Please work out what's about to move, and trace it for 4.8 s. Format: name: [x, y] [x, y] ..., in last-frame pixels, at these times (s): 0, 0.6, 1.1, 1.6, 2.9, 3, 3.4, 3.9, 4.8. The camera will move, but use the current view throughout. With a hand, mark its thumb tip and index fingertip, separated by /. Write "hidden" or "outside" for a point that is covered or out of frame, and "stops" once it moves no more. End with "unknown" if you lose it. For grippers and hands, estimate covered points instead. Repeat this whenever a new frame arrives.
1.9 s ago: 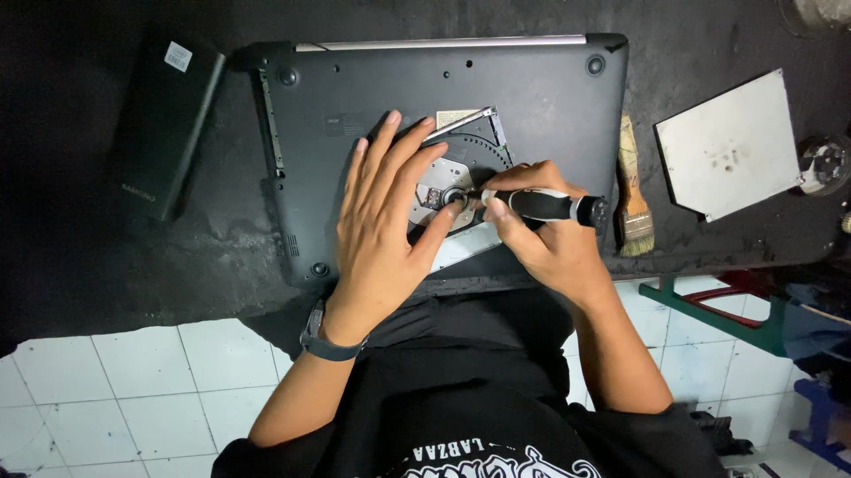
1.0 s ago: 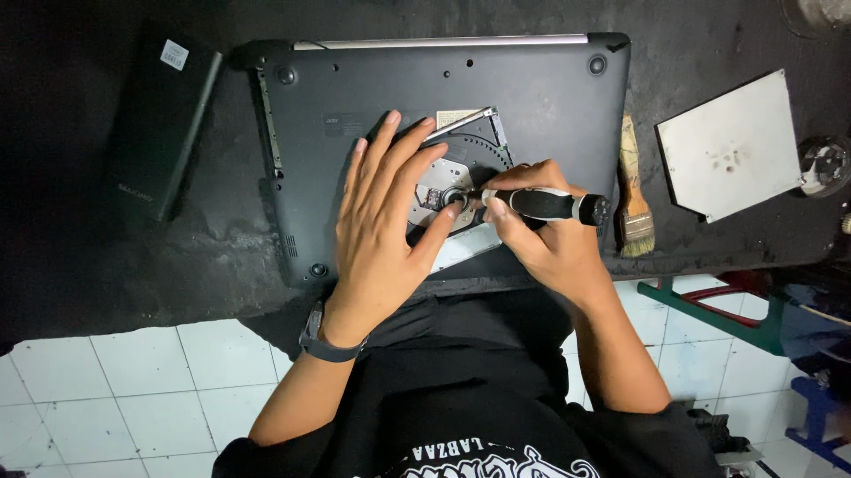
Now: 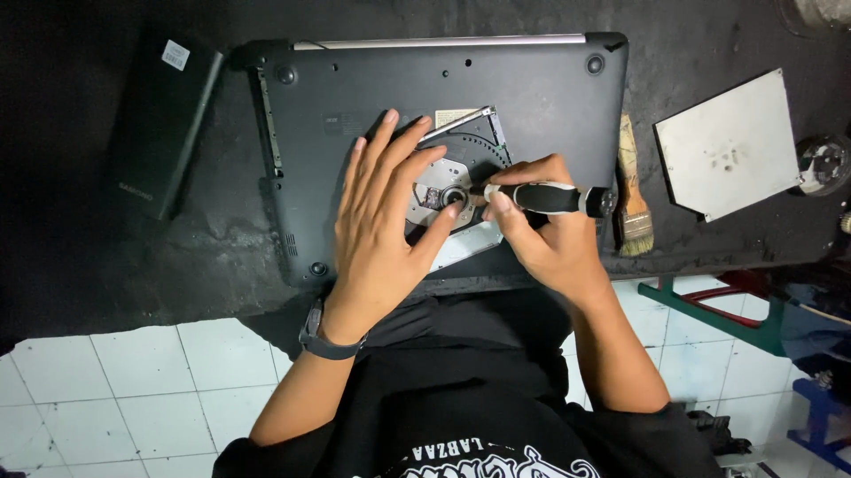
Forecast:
left hand: [451, 199]/[446, 153] [445, 201]/[445, 153] [446, 197]/[443, 154] [436, 191]/[443, 149] [449, 196]/[443, 156] [455, 202]/[445, 156] [447, 200]/[445, 156] stops

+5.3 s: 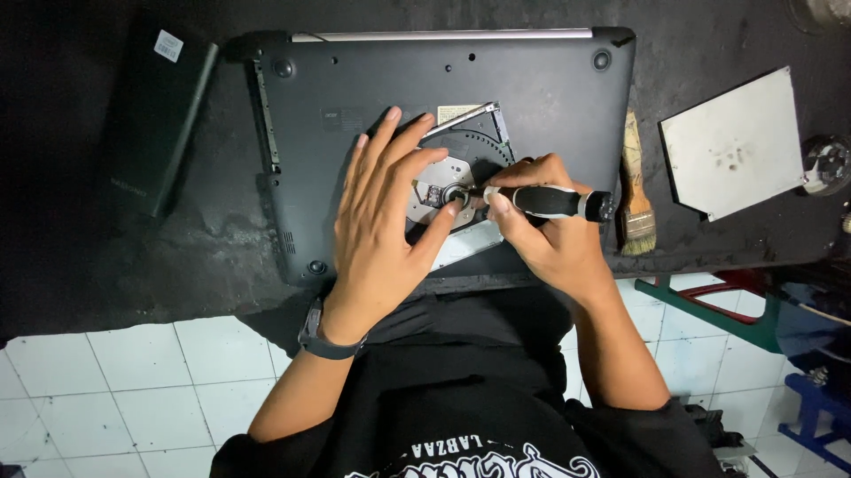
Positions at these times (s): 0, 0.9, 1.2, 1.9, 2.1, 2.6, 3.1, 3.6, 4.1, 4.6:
black and silver screwdriver: [544, 200] [553, 191] [548, 192] [546, 197] [546, 199] [567, 190] [553, 194] [549, 197] [539, 212] [560, 198]
left hand: [449, 198]/[446, 158] [455, 200]/[445, 157] [452, 198]/[445, 155] [451, 198]/[444, 158] [449, 199]/[445, 156] [421, 182]/[439, 155] [452, 198]/[442, 157] [450, 197]/[443, 157] [449, 196]/[443, 159] [431, 188]/[440, 153]
right hand: [496, 198]/[500, 183] [503, 190]/[508, 184] [497, 193]/[504, 186] [494, 196]/[501, 186] [495, 197]/[501, 183] [516, 188]/[524, 184] [503, 190]/[510, 186] [499, 194]/[506, 188] [491, 205]/[495, 190] [509, 192]/[517, 186]

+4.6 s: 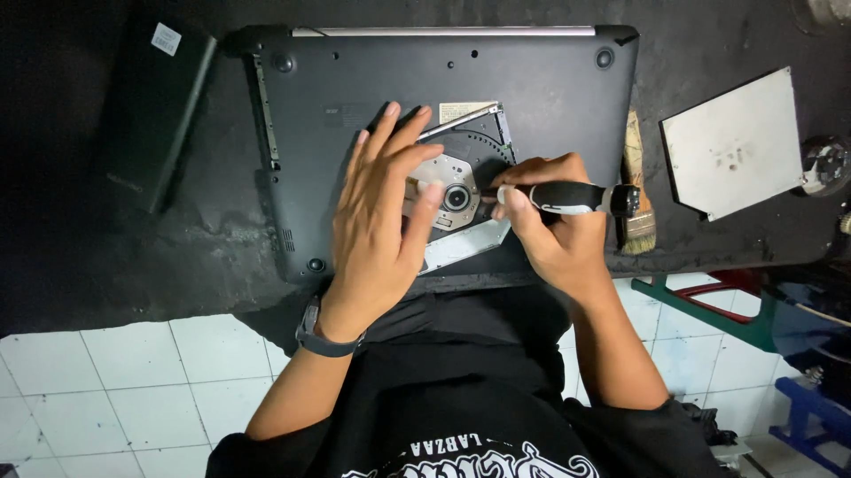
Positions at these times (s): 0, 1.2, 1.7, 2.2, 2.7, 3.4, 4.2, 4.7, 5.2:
black and silver screwdriver: [562, 197] [547, 200] [558, 191] [544, 198] [542, 199] [543, 200] [559, 196] [546, 199] [542, 200]
left hand: [434, 186]/[443, 151] [454, 195]/[445, 157] [453, 196]/[441, 156] [449, 200]/[443, 157] [452, 201]/[445, 157] [452, 200]/[445, 154] [435, 187]/[442, 154] [447, 199]/[443, 155] [455, 200]/[444, 154]
right hand: [512, 191]/[520, 185] [498, 196]/[502, 181] [508, 187]/[511, 180] [495, 197]/[497, 180] [494, 197]/[500, 181] [494, 198]/[499, 182] [510, 191]/[518, 188] [496, 199]/[499, 183] [494, 198]/[500, 182]

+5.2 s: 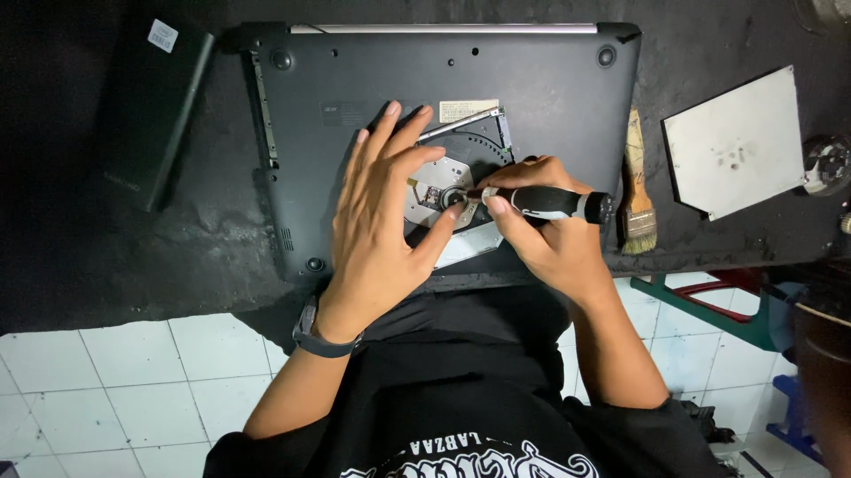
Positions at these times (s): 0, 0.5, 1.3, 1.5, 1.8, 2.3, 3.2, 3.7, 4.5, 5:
left hand: [455, 200]/[444, 154] [452, 200]/[445, 157] [450, 198]/[446, 159] [451, 198]/[447, 159] [453, 198]/[447, 160] [460, 203]/[448, 157] [452, 199]/[447, 158] [452, 199]/[448, 161] [420, 182]/[443, 156] [456, 202]/[448, 161]

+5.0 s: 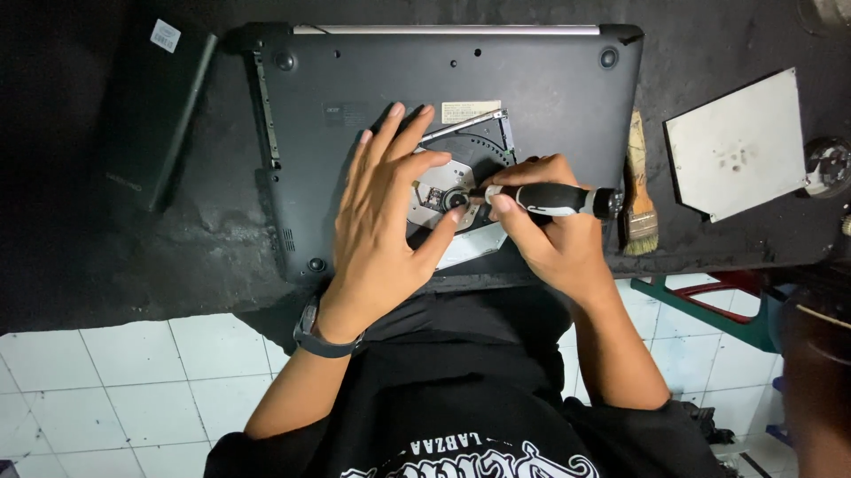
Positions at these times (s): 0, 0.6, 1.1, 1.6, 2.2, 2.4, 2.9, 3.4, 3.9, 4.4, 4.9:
black and silver screwdriver: [549, 198] [545, 203] [558, 193] [548, 199] [544, 201] [544, 201] [552, 196] [549, 200] [548, 200] [543, 214] [556, 203]
left hand: [458, 204]/[449, 163] [456, 203]/[450, 166] [441, 193]/[447, 160] [449, 205]/[448, 163] [453, 205]/[448, 162] [454, 204]/[448, 164] [427, 187]/[447, 158] [458, 209]/[446, 160] [460, 206]/[447, 160] [459, 205]/[449, 163] [440, 197]/[452, 165]

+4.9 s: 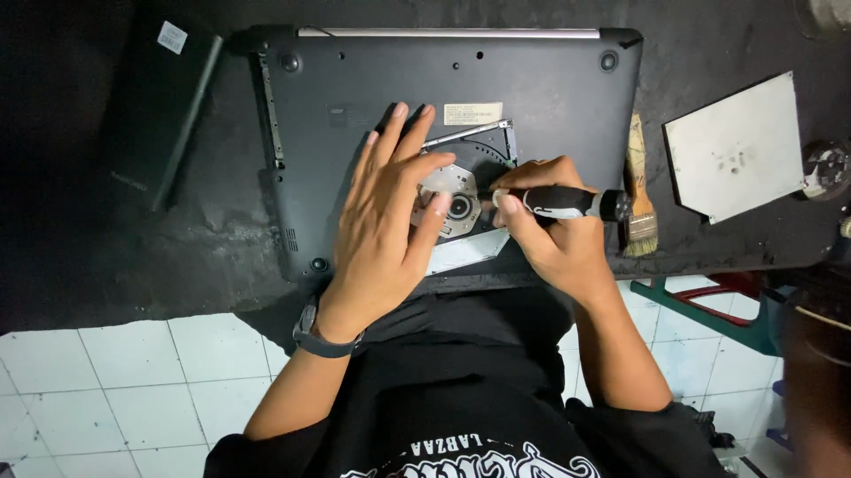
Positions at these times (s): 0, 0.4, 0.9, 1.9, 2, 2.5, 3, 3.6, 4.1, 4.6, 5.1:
left hand: [443, 195]/[455, 163] [455, 207]/[453, 163] [462, 206]/[453, 164] stops
right hand: [506, 196]/[511, 190] [496, 204]/[503, 188] [491, 205]/[496, 194] [503, 196]/[505, 187] [501, 198]/[503, 189] [496, 204]/[499, 192] [493, 203]/[499, 198] [503, 197]/[503, 189] [500, 201]/[508, 192] [496, 211]/[500, 204] [494, 202]/[502, 196]

